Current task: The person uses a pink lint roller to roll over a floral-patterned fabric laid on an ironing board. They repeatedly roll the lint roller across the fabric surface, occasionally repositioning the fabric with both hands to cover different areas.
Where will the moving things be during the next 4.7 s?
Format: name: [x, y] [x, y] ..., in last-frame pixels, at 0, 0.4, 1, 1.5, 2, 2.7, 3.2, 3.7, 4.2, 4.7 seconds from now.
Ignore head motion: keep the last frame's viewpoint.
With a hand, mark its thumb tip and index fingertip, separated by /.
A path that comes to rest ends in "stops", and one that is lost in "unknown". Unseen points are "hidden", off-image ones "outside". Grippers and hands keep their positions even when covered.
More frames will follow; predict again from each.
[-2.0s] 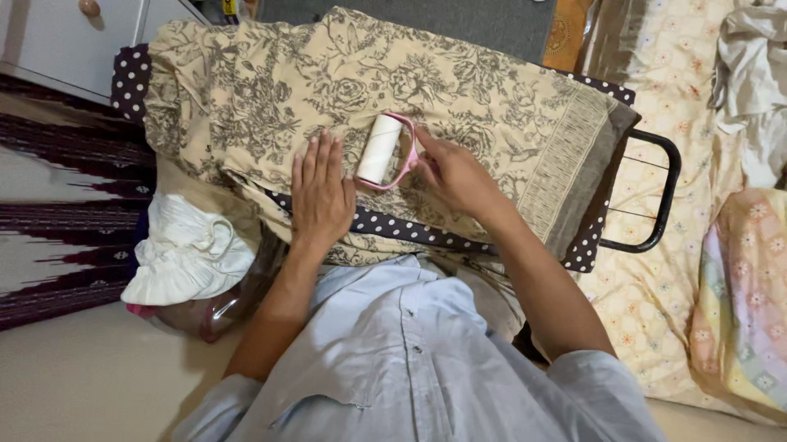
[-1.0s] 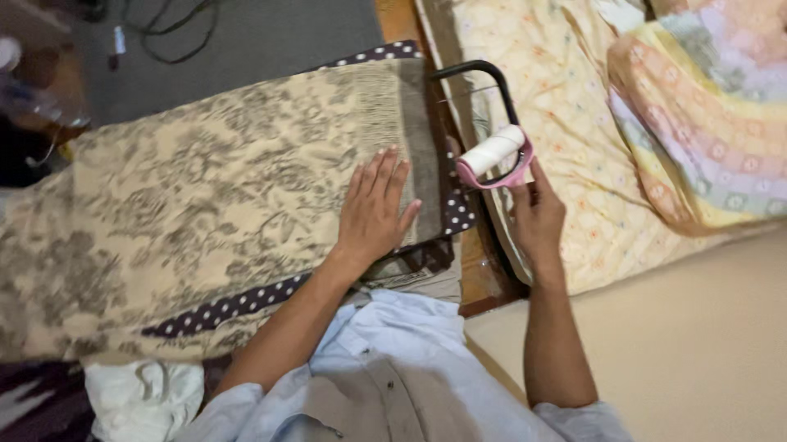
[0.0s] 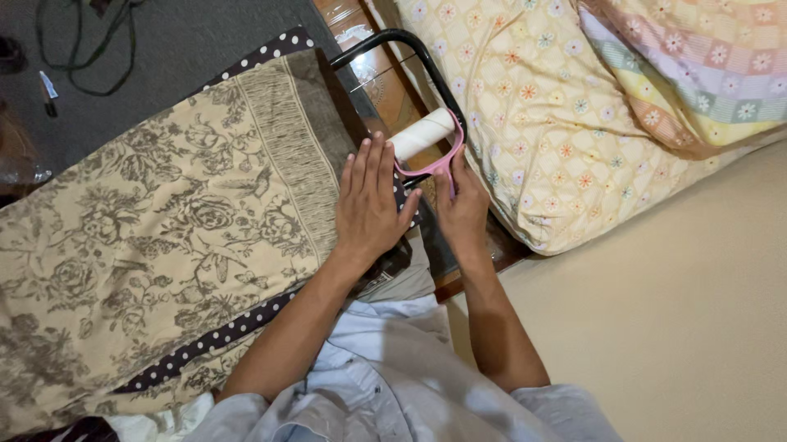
beige floral-patterned fabric: [170, 236] [170, 236] [170, 236] [170, 236] [188, 256] [180, 259] [166, 260] [167, 263] [174, 257] [179, 258]
left hand: [418, 192]/[385, 141] [416, 188]/[383, 141] [290, 203]/[253, 173] [36, 337]/outside [25, 356]/[23, 355] [105, 334]/[106, 329] outside outside outside outside
right hand: [439, 169]/[458, 141] [437, 171]/[466, 142] [328, 189]/[333, 155] [160, 268]/[132, 236] [69, 330]/[42, 290] [157, 289]/[133, 254] [48, 357]/[5, 314] [106, 345]/[66, 296] [168, 332]/[125, 273] [81, 243]/[77, 221]

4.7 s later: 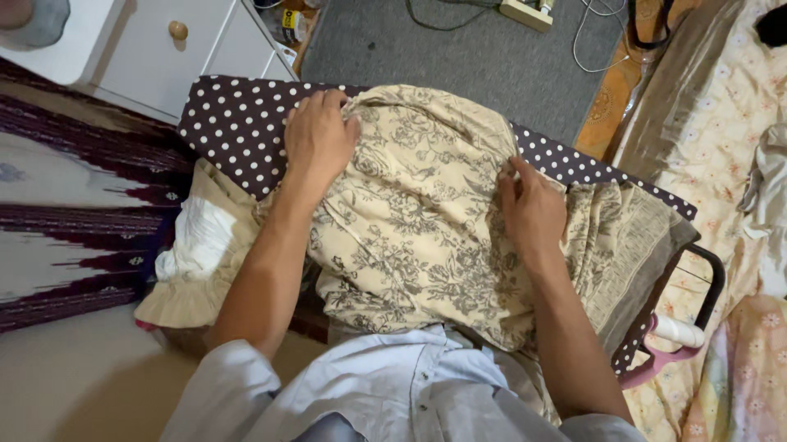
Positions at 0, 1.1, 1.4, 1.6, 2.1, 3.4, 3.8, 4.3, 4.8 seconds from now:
pink lint roller: [673, 339] [673, 339] [673, 339] [673, 339] [673, 339] [673, 339] [673, 339] [650, 328] [681, 344]
beige floral-patterned fabric: [480, 223] [471, 221] [468, 221] [455, 223] stops
left hand: [356, 118]/[339, 100] [343, 139]/[311, 107] [345, 141]/[318, 108] [413, 213]/[410, 183] [388, 249]/[387, 214] [470, 268]/[467, 245] [644, 364]/[659, 337] [708, 396]/[727, 370] [683, 369]/[698, 347]
right hand: [505, 177]/[514, 162] [455, 243]/[482, 194] [450, 253]/[481, 196] [447, 258]/[467, 208] [453, 271]/[470, 218] [535, 281]/[558, 263] [671, 354]/[710, 351] [696, 374]/[740, 389] [729, 389]/[756, 399]

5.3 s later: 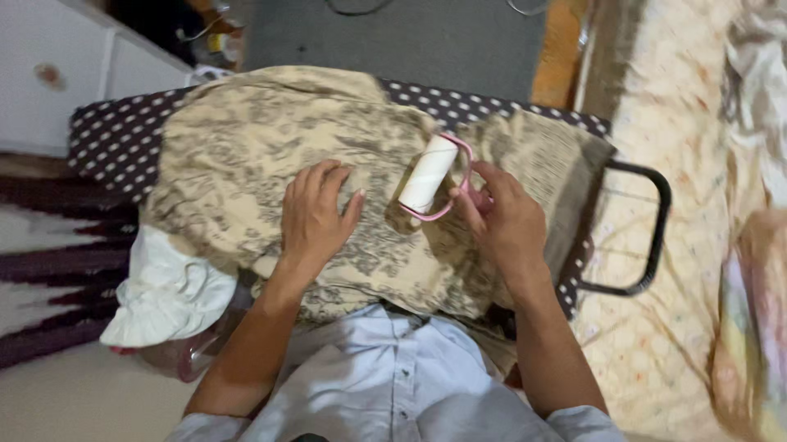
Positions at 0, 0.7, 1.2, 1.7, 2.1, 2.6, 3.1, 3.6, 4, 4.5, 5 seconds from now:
pink lint roller: [437, 177] [254, 126] [389, 168] [340, 218] [249, 190] [346, 229] [289, 139] [385, 152] [342, 133] [473, 182] [649, 247]
left hand: [361, 195]/[348, 171] [217, 163]/[210, 139] [225, 161]/[200, 135] [226, 190]/[172, 166] [207, 177]/[185, 167] [211, 183]/[179, 169] [241, 192]/[229, 167] [256, 182]/[235, 162] [314, 148]/[306, 126] [359, 175]/[348, 144] [574, 266]/[584, 239]
right hand: [455, 194]/[476, 167] [251, 132]/[273, 111] [394, 178]/[407, 152] [344, 224]/[356, 196] [256, 206]/[275, 179] [355, 241]/[372, 210] [300, 149]/[317, 126] [396, 157]/[413, 132] [358, 139]/[366, 115] [498, 193]/[515, 175] [646, 281]/[676, 274]

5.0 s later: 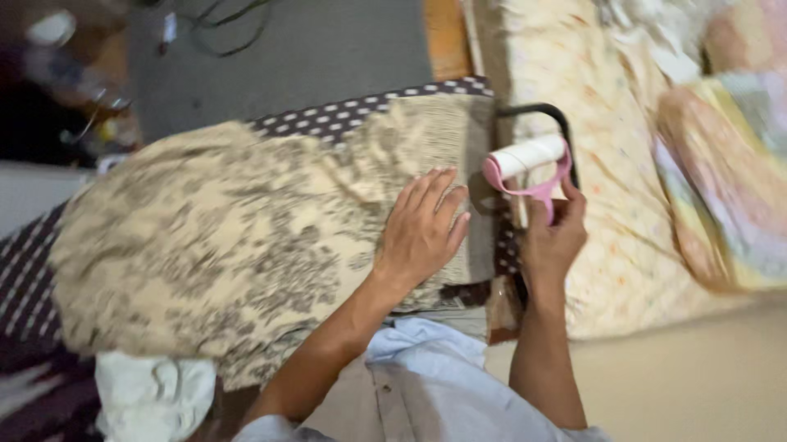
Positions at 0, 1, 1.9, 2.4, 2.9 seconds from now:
pink lint roller: [530, 165] [570, 196] [489, 228] stops
beige floral-patterned fabric: [271, 233] [271, 233] [271, 233] [322, 226] [375, 208]
left hand: [464, 217]/[460, 188] [566, 229]/[566, 198] [156, 265]/[123, 274] [244, 290]/[219, 278] [290, 292]/[280, 276]
right hand: [538, 197]/[561, 178] [567, 231]/[604, 214] [249, 255]/[250, 225] [245, 237]/[242, 199] [354, 207]/[396, 157]

